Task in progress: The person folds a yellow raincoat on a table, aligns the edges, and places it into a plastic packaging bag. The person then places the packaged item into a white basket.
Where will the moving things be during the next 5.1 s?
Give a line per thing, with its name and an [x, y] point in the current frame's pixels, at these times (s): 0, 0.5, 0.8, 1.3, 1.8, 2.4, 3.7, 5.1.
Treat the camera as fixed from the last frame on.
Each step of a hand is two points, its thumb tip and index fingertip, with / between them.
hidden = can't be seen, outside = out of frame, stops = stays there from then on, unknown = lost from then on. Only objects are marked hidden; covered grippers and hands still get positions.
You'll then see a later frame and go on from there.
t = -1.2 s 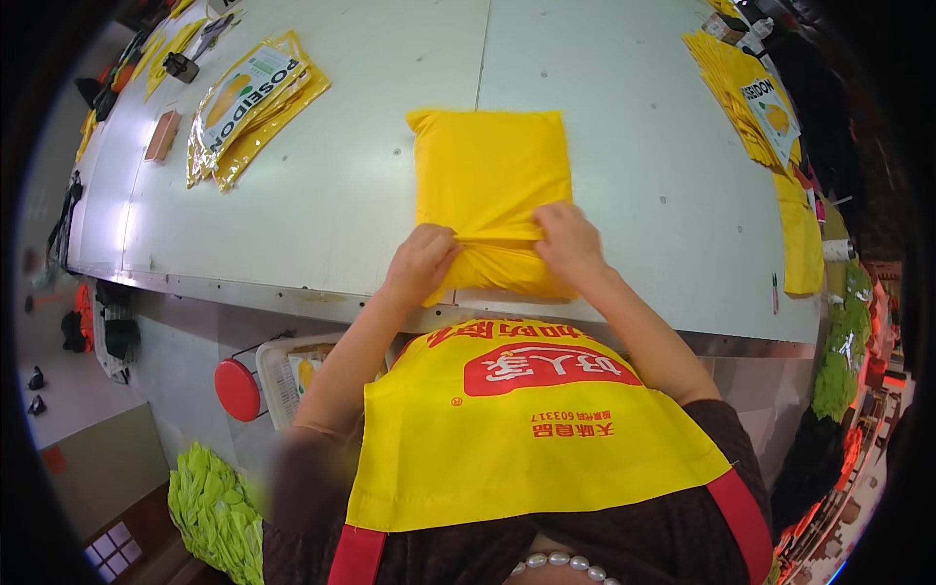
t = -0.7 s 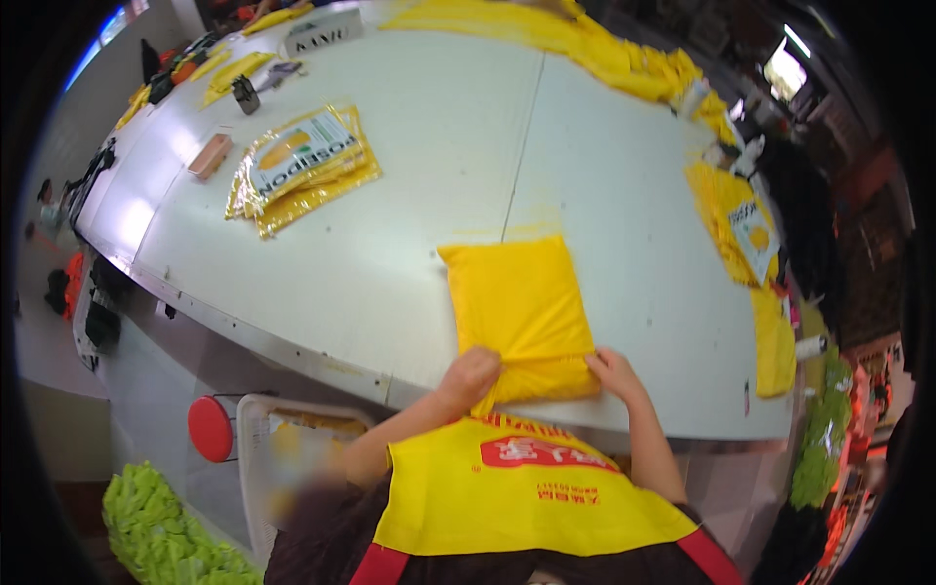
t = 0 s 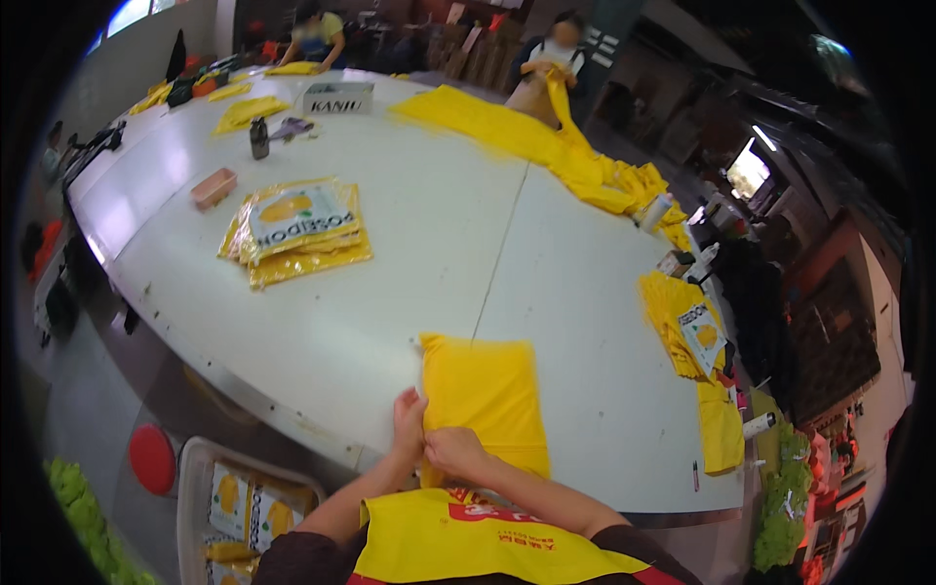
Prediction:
folded yellow raincoat in POSEIDON plastic bag: [483, 409] [474, 414] [495, 396] [452, 427] [256, 505] [268, 519] stops
loose yellow raincoat: hidden hidden hidden hidden hidden hidden [524, 571] [626, 563]
left hand: [427, 400]/[413, 390] [451, 414]/[450, 402] [499, 415]/[472, 379] [408, 449]/[364, 437] [226, 551]/[224, 548] [318, 546]/[310, 536] [593, 455]/[595, 410] [583, 467]/[600, 439]
right hand: [428, 445]/[434, 447] [508, 490]/[513, 447] [554, 466]/[543, 431] [514, 464]/[513, 430] [295, 514]/[272, 471] [450, 541]/[452, 523] [491, 573]/[489, 575] [607, 576]/[604, 571]

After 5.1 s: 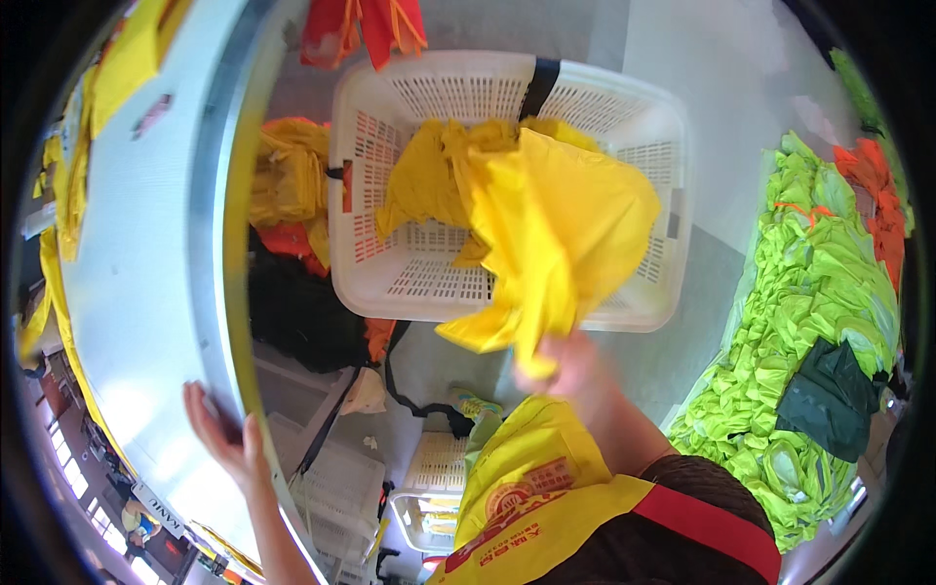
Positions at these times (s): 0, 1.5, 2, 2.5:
loose yellow raincoat: [553, 234] outside outside outside
left hand: [247, 414]/[195, 388] outside unknown

